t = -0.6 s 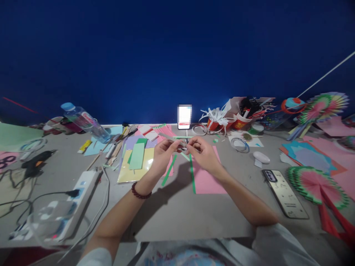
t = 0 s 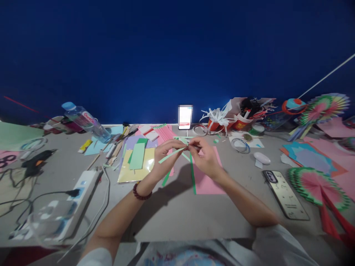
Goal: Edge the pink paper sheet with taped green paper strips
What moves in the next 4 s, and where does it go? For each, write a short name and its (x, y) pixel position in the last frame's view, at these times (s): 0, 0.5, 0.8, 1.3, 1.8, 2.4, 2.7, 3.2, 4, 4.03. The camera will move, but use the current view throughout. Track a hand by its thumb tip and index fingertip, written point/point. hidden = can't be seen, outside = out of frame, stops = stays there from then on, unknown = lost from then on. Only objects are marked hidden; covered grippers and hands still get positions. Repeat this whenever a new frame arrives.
light green paper strip: (172, 154) (182, 164) (184, 167) (190, 170) (181, 155) (173, 138) (172, 136) (178, 148) (172, 176) (172, 176)
thin white tape roll: (183, 147) (182, 144) (182, 143) (183, 144) (183, 150) (183, 157) (184, 154) (188, 142) (196, 139) (196, 139)
left hand: (184, 148)/(186, 147) (185, 152)/(191, 151) (186, 154)/(192, 152) (187, 158)/(196, 157) (185, 154)/(192, 152) (181, 144)/(180, 145) (182, 143)/(181, 143) (182, 151)/(186, 150) (187, 160)/(192, 160) (187, 160)/(192, 161)
right hand: (190, 147)/(189, 145) (191, 148)/(189, 147) (191, 148)/(190, 148) (192, 149)/(192, 147) (188, 152)/(190, 150) (182, 151)/(186, 150) (184, 149)/(187, 149) (191, 149)/(190, 149) (193, 156)/(190, 158) (193, 156)/(190, 158)

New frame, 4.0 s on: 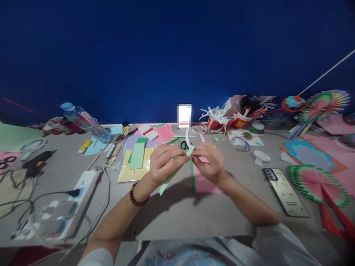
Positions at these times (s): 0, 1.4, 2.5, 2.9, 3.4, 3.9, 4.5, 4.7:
light green paper strip: (171, 175) (174, 181) (172, 179) (176, 185) (181, 189) (194, 189) (185, 175) (186, 174)
thin white tape roll: (195, 138) (188, 141) (194, 137) (188, 143) (188, 136) (188, 138) (191, 132) (191, 132)
left hand: (186, 159)/(191, 160) (186, 161)/(194, 160) (188, 159)/(192, 156) (187, 164)/(193, 161) (188, 167)/(195, 164) (190, 171)/(198, 177) (181, 146)/(183, 147) (190, 154)/(187, 148)
right hand: (192, 155)/(189, 157) (192, 153)/(193, 148) (193, 154)/(192, 152) (195, 155)/(193, 150) (193, 154)/(192, 144) (191, 155)/(189, 145) (192, 148)/(190, 148) (192, 148)/(188, 149)

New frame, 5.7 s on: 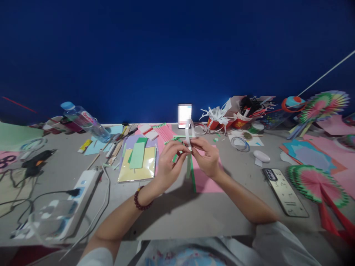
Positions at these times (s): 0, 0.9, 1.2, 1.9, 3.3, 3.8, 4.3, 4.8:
light green paper strip: (189, 166) (184, 170) (182, 170) (179, 169) (172, 124) (172, 121) (174, 121) (177, 125)
thin white tape roll: (190, 134) (191, 132) (192, 132) (187, 134) (181, 153) stops
left hand: (186, 152)/(189, 152) (190, 149)/(184, 148) (191, 149)/(185, 148) (188, 150)/(184, 143) (182, 141)/(180, 142) (179, 136)/(180, 140) stops
right hand: (191, 147)/(187, 143) (192, 146)/(188, 145) (191, 146)/(187, 147) (189, 148)/(185, 150) (184, 146)/(183, 147) (190, 145)/(193, 147) stops

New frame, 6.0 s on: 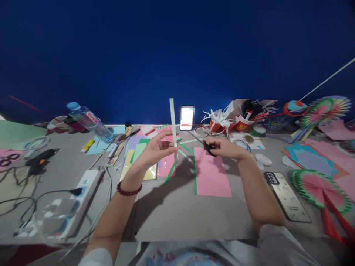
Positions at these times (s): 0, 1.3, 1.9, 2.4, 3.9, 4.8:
light green paper strip: (174, 123) (187, 132) (187, 132) (187, 132) (187, 133) (191, 138)
thin white tape roll: (176, 157) (180, 163) (180, 163) (180, 164) (180, 164) (179, 168)
black-handled scissors: (204, 144) (205, 156) (205, 156) (205, 157) (205, 157) (206, 160)
left hand: (178, 149)/(177, 136) (184, 160)/(186, 144) (185, 160)/(186, 145) (185, 160)/(185, 145) (185, 161)/(185, 144) (186, 167)/(192, 153)
right hand: (207, 152)/(207, 152) (212, 162)/(216, 162) (212, 162)/(217, 162) (212, 163)/(217, 162) (212, 164)/(218, 163) (213, 166)/(219, 163)

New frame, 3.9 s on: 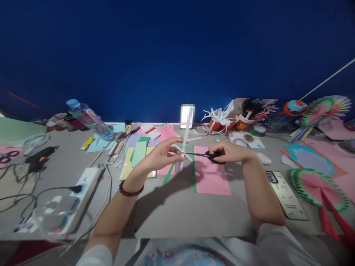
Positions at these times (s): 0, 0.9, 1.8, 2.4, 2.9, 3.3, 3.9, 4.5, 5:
light green paper strip: (187, 131) (191, 136) (175, 127) (188, 132) (193, 136) (193, 135) (198, 134) (206, 131) (213, 127)
thin white tape roll: (180, 162) (179, 166) (176, 158) (176, 157) (179, 158) (181, 157) (182, 154) stops
black-handled scissors: (205, 155) (206, 158) (213, 140) (203, 140) stops
left hand: (185, 159)/(185, 143) (186, 165)/(192, 151) (181, 153)/(184, 139) (182, 149)/(185, 138) (185, 152)/(189, 142) (187, 156)/(191, 141) (188, 154)/(190, 136) (189, 158)/(190, 132) (166, 146)/(172, 132)
right hand: (212, 162)/(218, 161) (213, 164)/(219, 161) (214, 144)/(217, 147) (205, 143)/(204, 141) (200, 142)/(197, 139) (188, 146)/(190, 148) (189, 143)/(193, 148) (199, 133)/(202, 138) (212, 129)/(215, 134)

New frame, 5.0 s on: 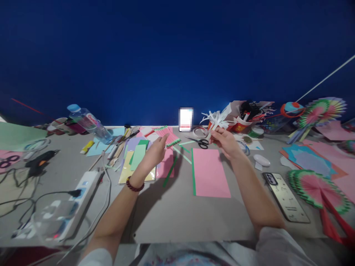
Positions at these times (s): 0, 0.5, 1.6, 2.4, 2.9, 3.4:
light green paper strip: (211, 129) (199, 132) (179, 134) (174, 144) (177, 146) (179, 148)
thin white tape roll: (182, 156) (181, 158) hidden (191, 159) stops
left hand: (165, 149)/(171, 135) (180, 161)/(185, 156) (189, 153)/(187, 156) (188, 154)/(189, 154) stops
right hand: (210, 132)/(213, 136) (197, 145)/(200, 133) (193, 151)/(192, 151) (194, 153)/(188, 153) stops

